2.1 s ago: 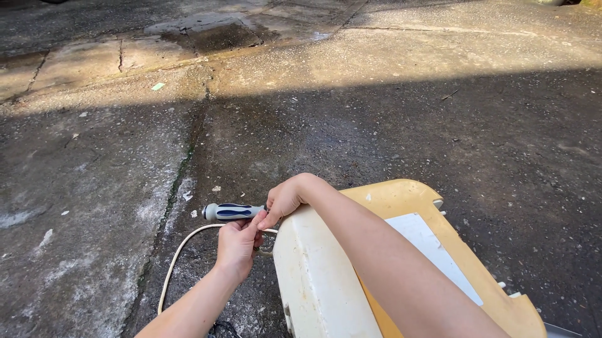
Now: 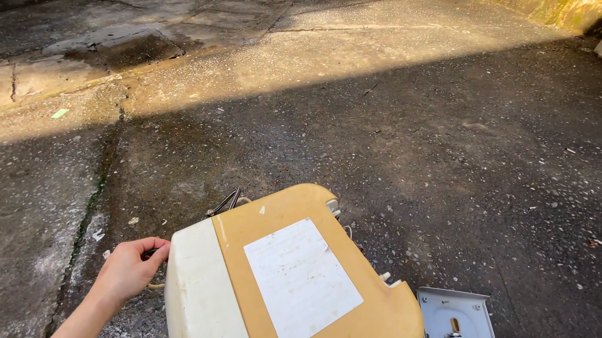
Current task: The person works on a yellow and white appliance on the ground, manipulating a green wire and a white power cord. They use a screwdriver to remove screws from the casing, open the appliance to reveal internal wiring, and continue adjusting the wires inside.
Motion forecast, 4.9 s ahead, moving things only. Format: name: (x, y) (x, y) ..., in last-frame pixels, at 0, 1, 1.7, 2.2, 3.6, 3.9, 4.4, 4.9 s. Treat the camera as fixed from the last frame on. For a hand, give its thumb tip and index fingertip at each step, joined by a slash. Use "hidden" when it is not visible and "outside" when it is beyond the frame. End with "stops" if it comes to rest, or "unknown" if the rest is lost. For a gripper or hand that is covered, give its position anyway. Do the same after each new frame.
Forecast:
yellow and white water heater: (287, 272) (277, 285) (288, 232) (271, 225) (275, 234) (287, 222) (283, 225) (276, 223)
white power cord with green wire: (155, 285) (96, 283) (133, 242) (129, 250) (134, 258) (136, 252) (150, 248) (141, 252)
left hand: (169, 245)/(175, 256) (191, 234)/(205, 238) (304, 274)/(270, 249) (287, 279)/(290, 264) (329, 240)/(323, 226) (328, 224)/(322, 204) (346, 220)/(347, 181) (320, 236)/(337, 231)
right hand: (459, 326)/outside (370, 210)/(347, 207) (405, 229)/(379, 209) (366, 220)/(357, 192) (333, 167)/(336, 195) (348, 167)/(364, 187) (345, 169)/(350, 188) (336, 168)/(335, 193)

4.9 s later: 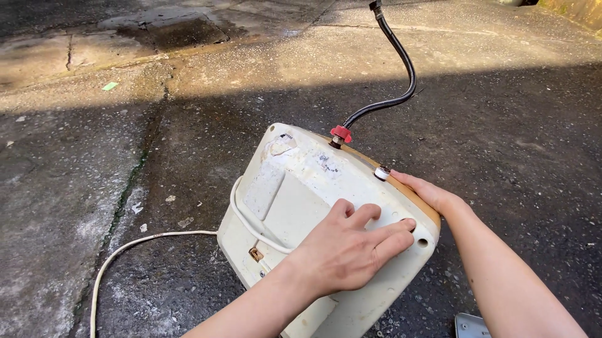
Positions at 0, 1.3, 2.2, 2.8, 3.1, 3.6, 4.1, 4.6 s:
yellow and white water heater: (325, 221) (326, 222) (325, 228) (323, 227) (320, 229) (337, 241) (355, 238) (354, 240)
white power cord with green wire: (198, 233) (213, 231) (210, 236) (210, 235) (205, 236) (219, 231) stops
left hand: (384, 244)/(402, 240) (365, 226)/(371, 231) (360, 244)/(364, 237) (360, 249)/(342, 250) (347, 253)/(337, 250) (246, 276)/(244, 276) (263, 270)/(246, 265) (267, 277)/(255, 264)
right hand: (390, 171)/(384, 197) (392, 174)/(382, 194) (414, 201)/(405, 216) (418, 205)/(406, 222) (414, 203)/(403, 224) (414, 254)/(396, 262) (454, 267)/(432, 272) (451, 267)/(432, 277)

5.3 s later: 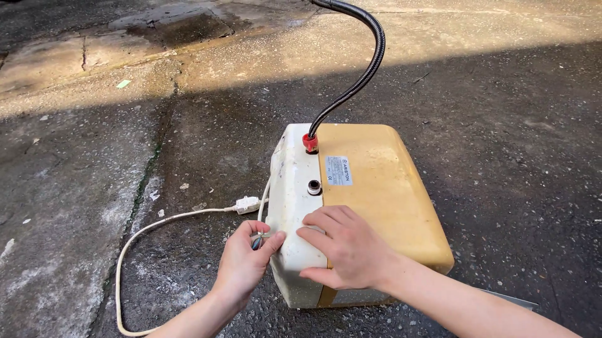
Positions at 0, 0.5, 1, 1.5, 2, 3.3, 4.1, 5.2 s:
left hand: (282, 234)/(270, 233) (257, 245)/(281, 227) (282, 245)/(274, 245) (272, 242)/(283, 241) (272, 252)/(284, 243) (270, 252)/(274, 247) (273, 249)/(280, 247) (262, 254)/(271, 239)
right hand: (299, 274)/(302, 235) (297, 272)/(300, 235) (296, 274)/(299, 234) (296, 276)/(300, 237) (437, 238)/(426, 227) (434, 258)/(422, 236) (435, 259)/(427, 253) (432, 270)/(424, 257)

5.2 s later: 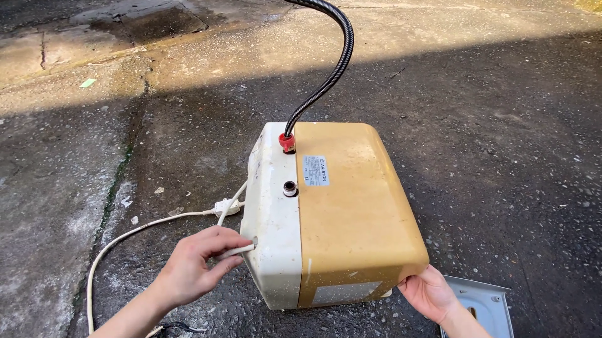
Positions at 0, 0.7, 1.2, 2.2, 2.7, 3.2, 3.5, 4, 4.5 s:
white power cord with green wire: (212, 212) (212, 211) (214, 215) (214, 213) (220, 215) (194, 216) (188, 221) (186, 219) (122, 232)
gray and blue handled screwdriver: outside outside outside outside outside (415, 201) (385, 157) (211, 188) (178, 231)
left hand: (240, 261)/(249, 244) (245, 251)/(258, 243) (253, 254)/(263, 241) (235, 238)/(238, 233) (235, 244)/(246, 238) (240, 247)/(232, 239) (240, 247)/(233, 238) (242, 241)/(230, 226) (210, 247)/(223, 223)
right hand: (411, 264)/(404, 251) (408, 267)/(405, 255) (405, 266)/(404, 252) (397, 279)/(407, 287) (450, 325)/(478, 333) unknown

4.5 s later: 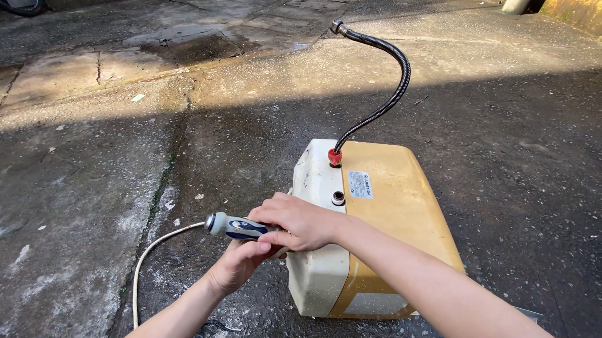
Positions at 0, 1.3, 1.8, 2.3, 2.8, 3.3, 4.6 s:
white power cord with green wire: (193, 226) (250, 218) (250, 218) (254, 220) (257, 217) (261, 218) (263, 216)
metal screwdriver shaft: hidden (270, 246) (270, 244) (269, 242) (266, 240) (260, 263) (268, 257)
left hand: (268, 245)/(277, 225) outside (294, 276)/(289, 255) (305, 253)/(304, 254) (308, 252)/(307, 247) (305, 258)/(305, 255) (310, 258)/(310, 252)
right hand: (261, 238)/(248, 229) (305, 252)/(311, 254) (304, 254)/(309, 254) (304, 247)/(307, 251) (323, 227)/(319, 225) (448, 252)/(434, 244) (445, 269)/(439, 261)

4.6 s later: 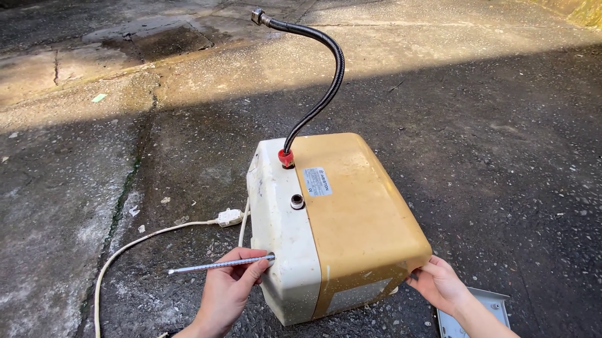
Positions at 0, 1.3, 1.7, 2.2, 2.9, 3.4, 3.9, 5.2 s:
metal screwdriver shaft: (221, 265) (243, 273) (235, 282) (246, 258) (281, 254) (283, 272) (299, 256) (230, 260)
left hand: (266, 262)/(268, 255) (288, 270)/(289, 264) (277, 272)/(276, 271) (261, 280)/(258, 290) (291, 267)/(278, 271) (290, 281)/(297, 271) (297, 266)/(299, 268) (243, 271)/(244, 262)
right hand: (413, 259)/(408, 252) (416, 234)/(408, 227) (415, 234)/(408, 225) (416, 237)/(410, 229) (417, 230)/(410, 224) (414, 227)/(407, 225) (414, 227)/(413, 226) (409, 262)/(406, 255)

